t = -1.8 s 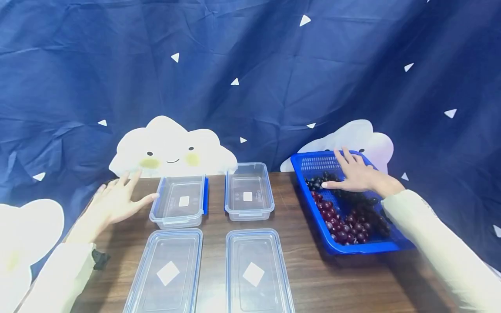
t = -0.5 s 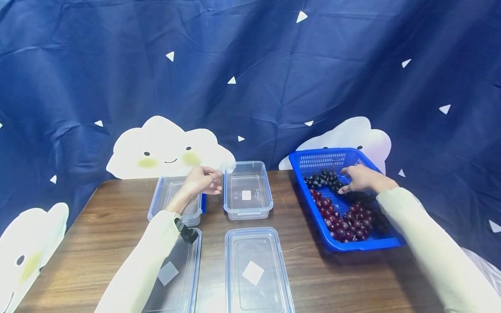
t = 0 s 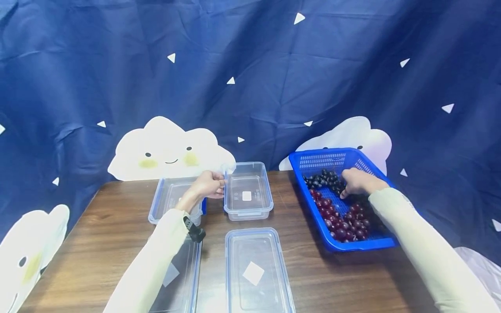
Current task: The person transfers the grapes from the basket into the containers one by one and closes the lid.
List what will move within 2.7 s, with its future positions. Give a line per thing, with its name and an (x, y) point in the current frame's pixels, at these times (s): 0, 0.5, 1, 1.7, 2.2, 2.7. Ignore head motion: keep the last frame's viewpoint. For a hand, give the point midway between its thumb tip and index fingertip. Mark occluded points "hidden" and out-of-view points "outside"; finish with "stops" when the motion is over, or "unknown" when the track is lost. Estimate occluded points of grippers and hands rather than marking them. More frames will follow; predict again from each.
black grape bunch: (346, 190) (346, 190) (345, 188) (349, 176) (334, 164) (301, 153)
right hand: (346, 190) (347, 189) (347, 189) (347, 169) (336, 152) (304, 142)

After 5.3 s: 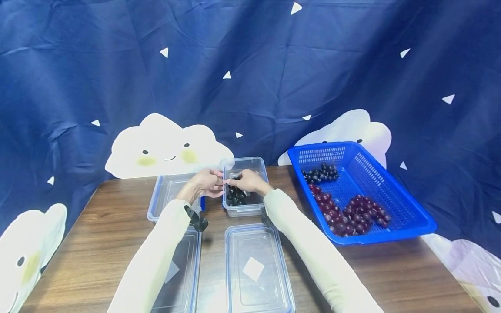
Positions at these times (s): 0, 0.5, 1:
right hand: (238, 185) (240, 167) (253, 142)

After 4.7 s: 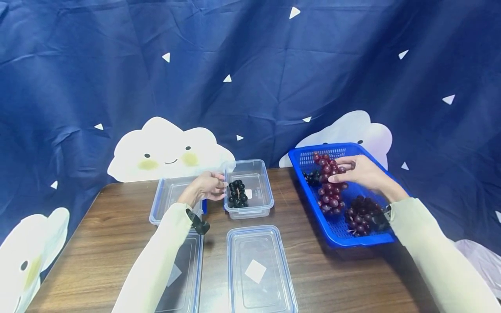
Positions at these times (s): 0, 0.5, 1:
red grape bunch: (330, 183) (326, 159) (308, 148)
right hand: (336, 170) (336, 149) (317, 136)

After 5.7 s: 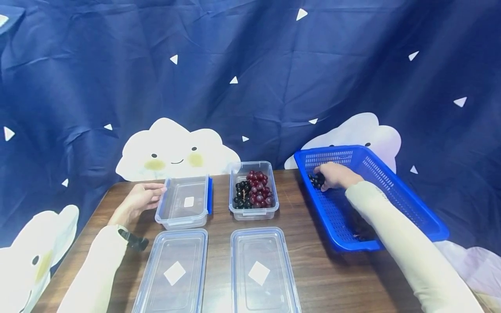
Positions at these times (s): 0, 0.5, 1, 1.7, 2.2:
black grape bunch: (319, 181) (316, 180) (318, 171) (321, 149) (289, 137)
right hand: (323, 181) (323, 182) (325, 171) (329, 143) (298, 131)

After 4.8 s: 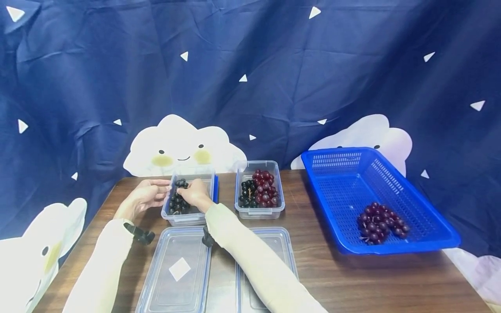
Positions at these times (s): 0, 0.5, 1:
right hand: (186, 194) (189, 186) (218, 156)

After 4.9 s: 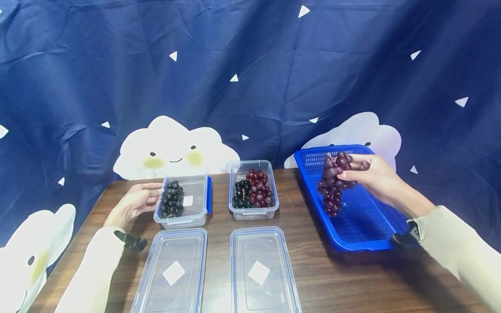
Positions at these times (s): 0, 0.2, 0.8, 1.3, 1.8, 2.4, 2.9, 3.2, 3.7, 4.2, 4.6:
red grape bunch: (334, 182) (330, 173) (301, 161) (264, 154) (217, 165) (191, 176) (183, 187) (187, 189) (192, 188) stops
right hand: (342, 169) (338, 160) (307, 148) (267, 141) (220, 155) (195, 162) (186, 177) (188, 181) (193, 180) (199, 179) (202, 174)

